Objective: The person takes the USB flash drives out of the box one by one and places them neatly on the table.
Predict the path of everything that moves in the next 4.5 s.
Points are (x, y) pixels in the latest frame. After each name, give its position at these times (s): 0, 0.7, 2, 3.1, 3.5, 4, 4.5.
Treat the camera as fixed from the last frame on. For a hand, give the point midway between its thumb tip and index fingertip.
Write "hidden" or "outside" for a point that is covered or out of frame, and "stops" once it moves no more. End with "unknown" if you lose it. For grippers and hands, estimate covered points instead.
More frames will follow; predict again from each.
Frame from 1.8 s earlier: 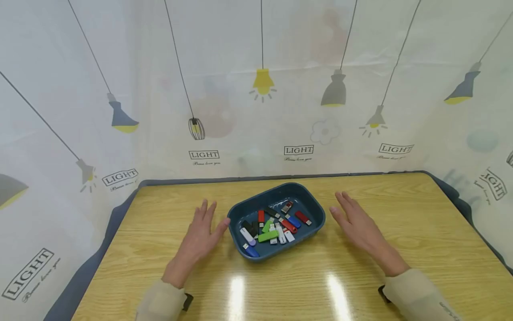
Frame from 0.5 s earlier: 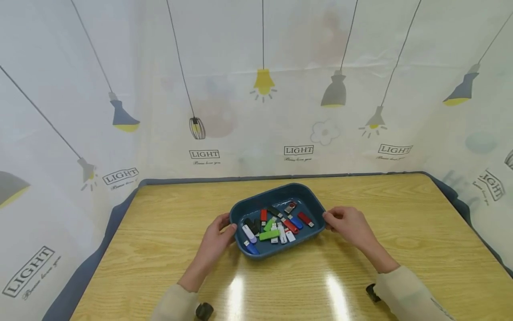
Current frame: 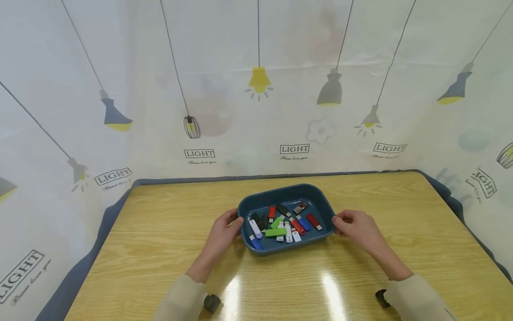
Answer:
green USB flash drive: (275, 233) (275, 233) (272, 230) (281, 228) (304, 227) (332, 218) (358, 217)
right hand: (329, 218) (332, 204) (270, 229) (278, 227) (295, 225) (324, 219) (348, 217)

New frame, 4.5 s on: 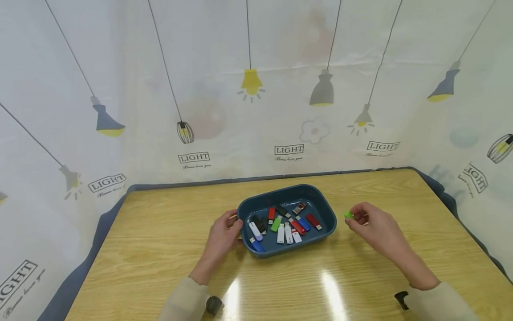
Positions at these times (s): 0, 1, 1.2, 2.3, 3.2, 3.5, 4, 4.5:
green USB flash drive: (350, 216) (356, 225) (354, 225) (355, 230) hidden hidden (353, 225) (353, 225)
right hand: (344, 216) (349, 217) (347, 217) (347, 215) (317, 204) (304, 209) (293, 219) (296, 226)

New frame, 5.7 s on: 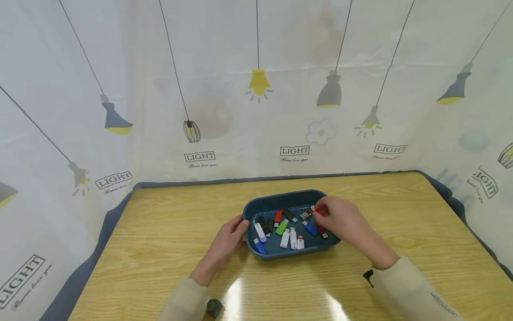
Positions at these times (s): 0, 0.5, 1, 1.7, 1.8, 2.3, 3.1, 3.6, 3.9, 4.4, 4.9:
red USB flash drive: (318, 210) (346, 205) (363, 217) (370, 225) stops
right hand: (313, 212) (338, 207) (354, 210) (361, 215) (361, 215) (362, 218) (362, 221) (362, 211) (351, 205) (325, 211) (314, 216)

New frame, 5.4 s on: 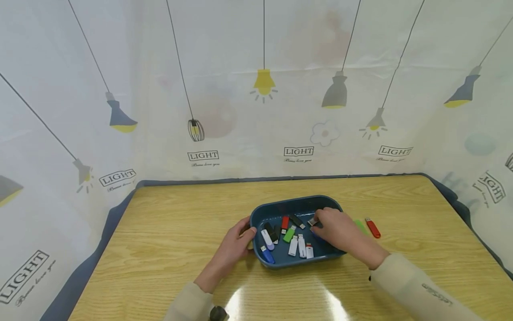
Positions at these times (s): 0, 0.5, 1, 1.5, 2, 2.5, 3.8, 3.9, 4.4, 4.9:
blue USB flash drive: (315, 233) (314, 233) (313, 234) (315, 230) (325, 221) (351, 213) (383, 223) (384, 225) stops
right hand: (310, 223) (310, 232) (312, 233) (311, 231) (318, 221) (343, 213) (374, 217) (375, 218) stops

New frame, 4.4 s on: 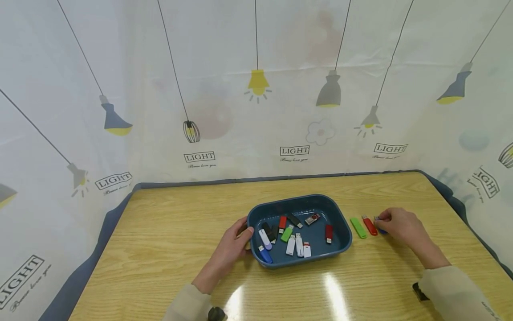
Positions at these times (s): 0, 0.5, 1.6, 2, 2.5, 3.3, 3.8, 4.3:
dark blue plastic box: (299, 231) (299, 231) (299, 231) (300, 231) (300, 230) (301, 234) (304, 241) (308, 247)
left hand: (254, 218) (254, 218) (254, 218) (254, 218) (254, 218) (254, 221) (256, 226) (259, 229)
right hand: (373, 219) (373, 219) (373, 219) (373, 219) (375, 216) (343, 200) (310, 204) (287, 227)

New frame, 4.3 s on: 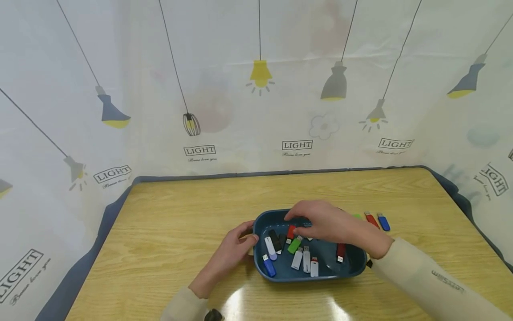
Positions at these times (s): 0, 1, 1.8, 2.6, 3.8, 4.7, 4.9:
red USB flash drive: (291, 234) hidden hidden hidden hidden (358, 208) (374, 206)
right hand: (289, 223) (283, 233) (287, 231) (286, 233) (289, 222) (347, 208) (362, 207)

